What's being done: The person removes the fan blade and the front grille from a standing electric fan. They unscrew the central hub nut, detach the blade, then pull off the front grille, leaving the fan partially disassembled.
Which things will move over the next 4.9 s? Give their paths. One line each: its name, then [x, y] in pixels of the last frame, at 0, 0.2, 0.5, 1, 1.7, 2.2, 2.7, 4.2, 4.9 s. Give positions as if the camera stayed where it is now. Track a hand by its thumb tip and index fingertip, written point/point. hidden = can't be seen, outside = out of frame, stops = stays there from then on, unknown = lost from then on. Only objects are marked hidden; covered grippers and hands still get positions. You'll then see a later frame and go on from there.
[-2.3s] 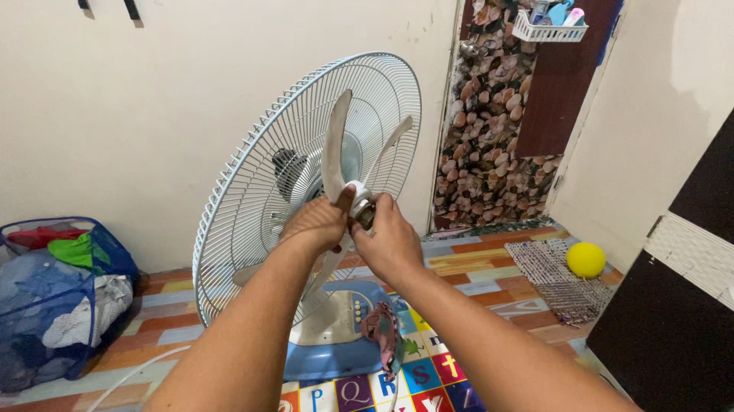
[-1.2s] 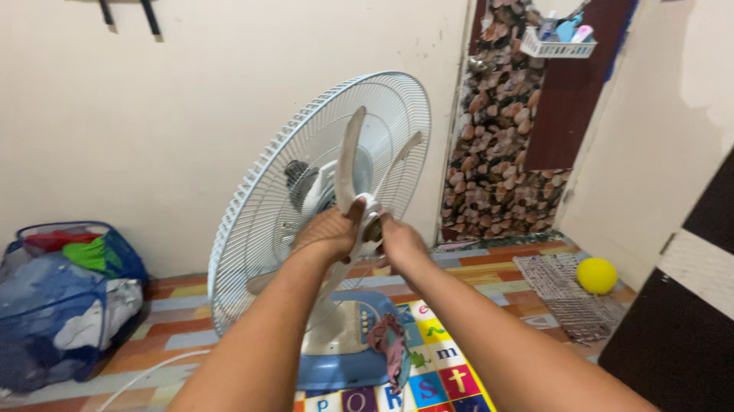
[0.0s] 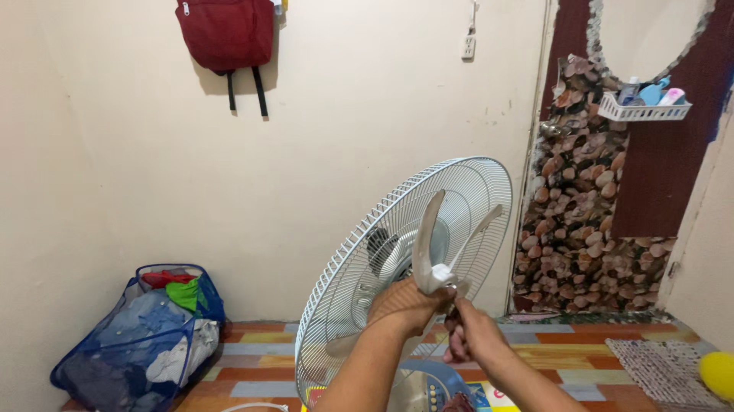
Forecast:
left hand: [456, 294]/[437, 290] [454, 293]/[438, 292] [453, 293]/[437, 291] [454, 293]/[438, 290] [456, 292]/[438, 299] [452, 292]/[435, 293] [452, 292]/[436, 303] [434, 323]/[430, 309] [434, 319]/[430, 308]
right hand: [464, 298]/[452, 331] [463, 298]/[451, 316] [455, 309]/[456, 320] [452, 304]/[461, 307] [453, 314]/[466, 296] [450, 309]/[466, 309] [452, 306]/[456, 323] [463, 297]/[449, 332] [455, 303]/[445, 321]

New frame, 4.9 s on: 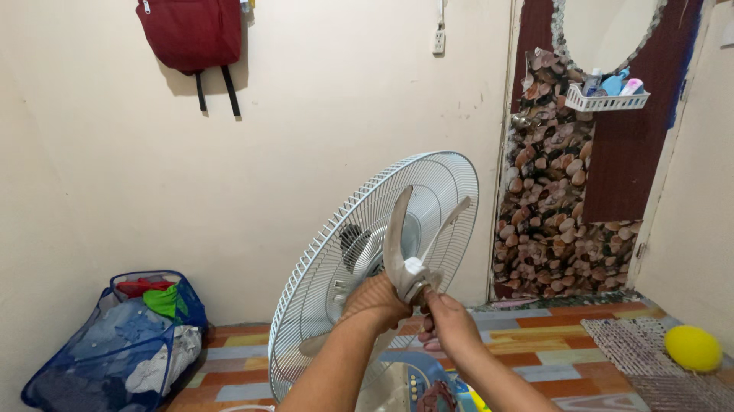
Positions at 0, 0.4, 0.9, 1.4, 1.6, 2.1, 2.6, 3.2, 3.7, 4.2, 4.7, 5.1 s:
right hand: [429, 291]/[421, 310] [420, 302]/[440, 286] [438, 281]/[426, 320] [436, 285]/[430, 306] [429, 287]/[428, 317] [442, 279]/[433, 322] [441, 280]/[440, 290] [455, 280]/[440, 304] [430, 294]/[421, 306] [432, 294]/[435, 307] [435, 295]/[437, 299] [433, 292]/[438, 309]

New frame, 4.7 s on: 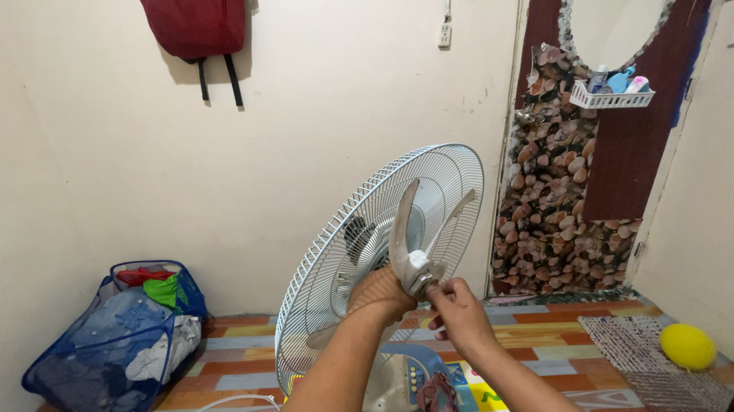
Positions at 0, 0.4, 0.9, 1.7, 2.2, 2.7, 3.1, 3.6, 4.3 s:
dark round hub cap nut: [427, 290] [426, 287] [429, 289] [430, 304] [440, 309] [435, 328] [428, 360] [428, 360] hidden
left hand: [413, 302]/[407, 290] [414, 299]/[407, 289] [416, 296]/[408, 288] [420, 295]/[409, 279] [422, 299]/[407, 277] [425, 298]/[409, 272] [425, 302]/[409, 275] [428, 289]/[410, 272] [427, 302]/[409, 275]
right hand: [436, 289]/[437, 293] [434, 286]/[439, 303] [423, 295]/[433, 285] [436, 287]/[435, 288] [453, 288]/[433, 283] [433, 307]/[424, 298] [427, 303]/[422, 291] [425, 285]/[432, 268] [422, 277]/[433, 269]

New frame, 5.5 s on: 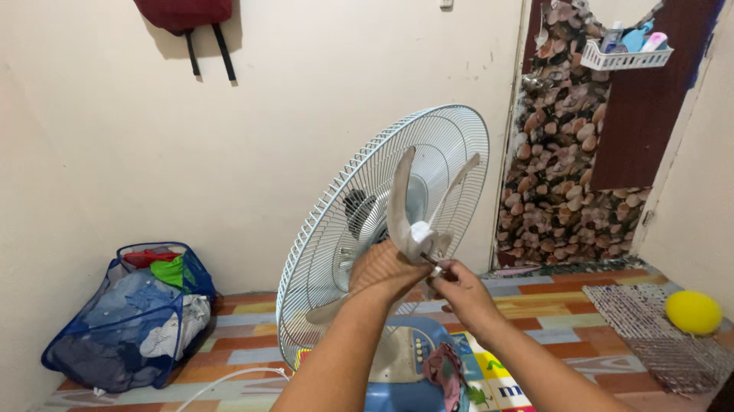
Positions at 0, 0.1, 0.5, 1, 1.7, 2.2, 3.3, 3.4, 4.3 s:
white plastic fan blade: [421, 240] [423, 241] [424, 251] [430, 256] [431, 255] [433, 244] [434, 257] stops
white ring-shaped blade nut: [437, 270] [440, 268] [440, 275] [445, 280] [440, 318] [435, 305] outside stops
electric fan with wire grille: [380, 229] [380, 231] [380, 237] [381, 237] [381, 237] [389, 248] stops
left hand: [435, 270]/[415, 250] [441, 273]/[415, 253] [435, 284]/[413, 261] [434, 279]/[415, 260] [432, 282]/[413, 268] [429, 264]/[407, 256] [431, 288]/[407, 276] [428, 283]/[407, 272] [436, 284]/[421, 254]
right hand: [435, 278]/[434, 272] [435, 279]/[434, 274] [434, 286]/[435, 272] [439, 281]/[439, 272] [439, 302]/[437, 309] [433, 282]/[432, 288] [443, 310]/[439, 290] [449, 286]/[450, 267] [440, 267]/[436, 267]

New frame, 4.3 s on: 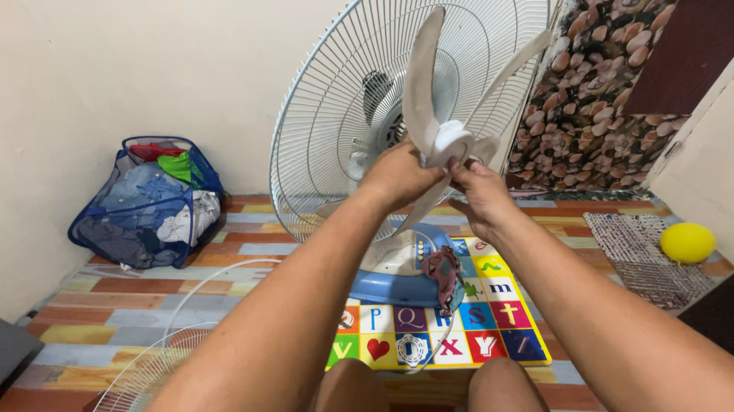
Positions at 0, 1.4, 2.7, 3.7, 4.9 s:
white plastic fan blade: [451, 145] [449, 155] [472, 259] [461, 296] [445, 250]
left hand: [445, 173]/[432, 143] [422, 201]/[431, 171] [422, 168]/[438, 149] [450, 154]/[439, 151] [438, 168]/[415, 146]
right hand: [451, 161]/[446, 162] [461, 159]/[433, 156] [474, 259]/[469, 270] [464, 286]/[468, 286] [456, 182]/[445, 169]

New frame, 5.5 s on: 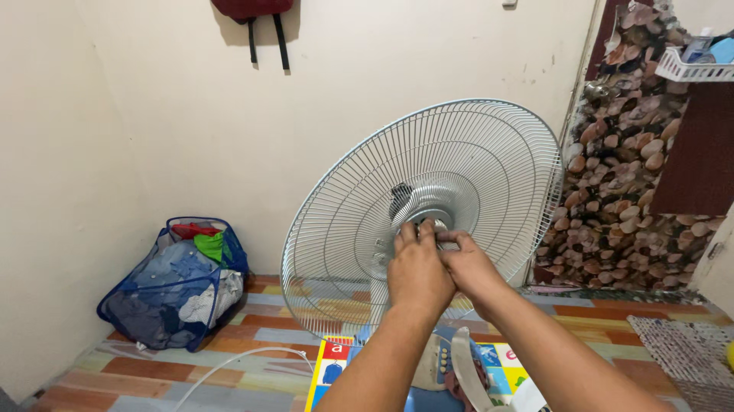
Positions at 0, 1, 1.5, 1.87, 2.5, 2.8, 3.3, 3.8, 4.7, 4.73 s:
left hand: [446, 269]/[424, 220] [430, 237]/[438, 226] [439, 192]/[455, 157] [433, 240]/[439, 226] [448, 179]/[449, 161] [443, 148]/[451, 144] [435, 141]/[433, 148] [438, 149]/[440, 146] stops
right hand: [437, 256]/[437, 240] [447, 243]/[437, 257] [435, 229]/[434, 248] [437, 231]/[445, 230] [440, 227]/[435, 249] [437, 230]/[445, 245] [423, 244]/[456, 229] [425, 233]/[428, 252] [422, 234]/[439, 246] [422, 234]/[439, 248]

